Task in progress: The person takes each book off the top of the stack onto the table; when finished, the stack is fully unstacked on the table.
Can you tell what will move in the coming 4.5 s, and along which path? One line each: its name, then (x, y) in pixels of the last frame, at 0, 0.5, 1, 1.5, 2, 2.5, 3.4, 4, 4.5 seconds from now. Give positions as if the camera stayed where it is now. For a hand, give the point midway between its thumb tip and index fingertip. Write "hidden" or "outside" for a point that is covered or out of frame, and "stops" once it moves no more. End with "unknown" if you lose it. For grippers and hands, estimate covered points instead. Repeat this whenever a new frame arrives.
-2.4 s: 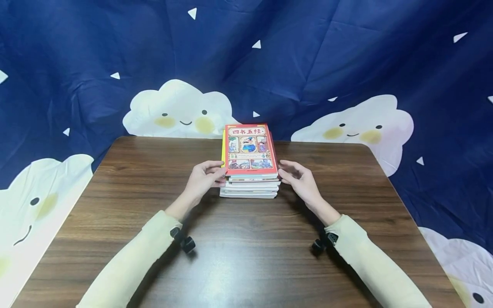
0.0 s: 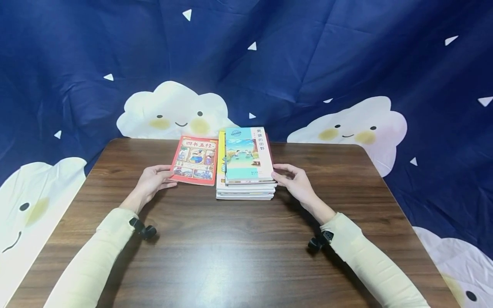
light blue and white landscape book: (249, 153) (249, 153) (249, 153) (248, 154) (231, 158) (175, 148) (150, 159) stops
left hand: (180, 169) (190, 165) (233, 164) (233, 166) (215, 166) (159, 161) (137, 166) (147, 163) (203, 168)

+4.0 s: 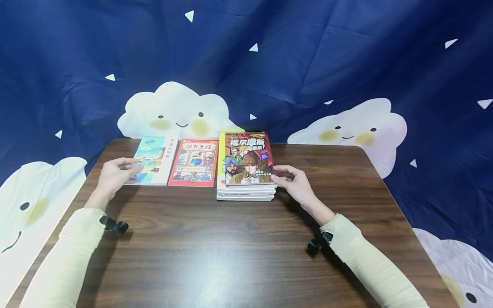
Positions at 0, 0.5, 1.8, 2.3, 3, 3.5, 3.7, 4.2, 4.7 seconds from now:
dark red Sherlock Holmes book: (249, 158) (249, 158) (281, 164) (300, 164) (291, 162) stops
brown book with green oval: hidden hidden (249, 159) (249, 159) (249, 159) (249, 159) (249, 159) (251, 159) (263, 164)
left hand: (147, 164) (203, 168) (225, 173) stops
right hand: (277, 173) (277, 170) (307, 170) (324, 170) (311, 169) (300, 166) (288, 167) (276, 167) (287, 169)

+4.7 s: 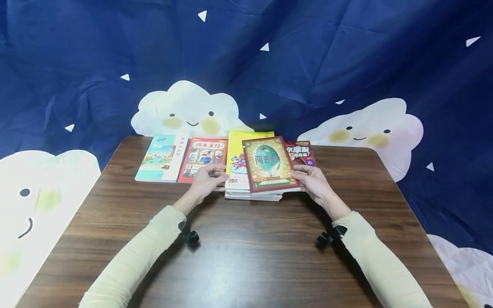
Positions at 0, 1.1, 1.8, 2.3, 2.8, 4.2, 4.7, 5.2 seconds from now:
brown book with green oval: (271, 163) hidden (341, 165) stops
yellow book with red figure: (239, 160) (239, 160) (239, 160) (239, 160) (255, 158) (176, 181) (140, 213) (135, 214)
left hand: (234, 172) (234, 172) (233, 172) (234, 172) (235, 170) (148, 197) (109, 226) unknown

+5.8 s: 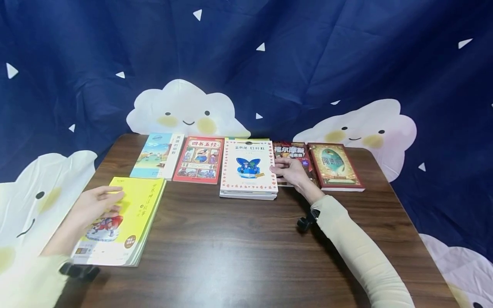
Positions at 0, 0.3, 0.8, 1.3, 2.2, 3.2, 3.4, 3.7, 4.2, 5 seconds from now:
white book with blue mouse: (249, 165) (249, 165) (249, 165) (249, 165) (201, 181) (182, 221) (182, 222) (182, 222) (189, 225) (189, 225)
left hand: (129, 192) (181, 176) (224, 169) (232, 167) (183, 179) (162, 219) (163, 220) (162, 220) (175, 203) (224, 176)

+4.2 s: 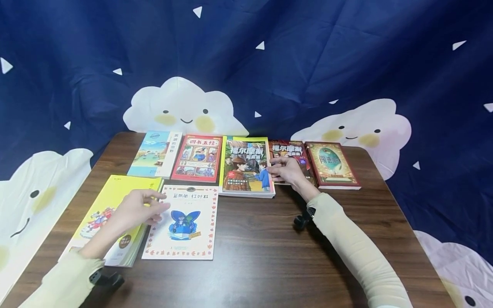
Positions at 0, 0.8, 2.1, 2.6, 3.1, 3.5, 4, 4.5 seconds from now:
green Sherlock Holmes book: (247, 166) (247, 166) (274, 193) (258, 239) (243, 240) stops
left hand: (174, 202) (223, 174) (228, 174) stops
right hand: (273, 165) (271, 163) (300, 191) (283, 228) (272, 234) (280, 203) (276, 168) (273, 162)

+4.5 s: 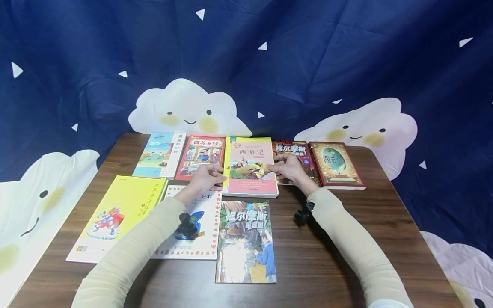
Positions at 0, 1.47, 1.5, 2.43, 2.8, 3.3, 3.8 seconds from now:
pink Journey to the West book: (253, 166) (316, 216) (316, 218) (306, 226) stops
right hand: (276, 162) (340, 208) (339, 209) (328, 198) (296, 180) (276, 172) (277, 174)

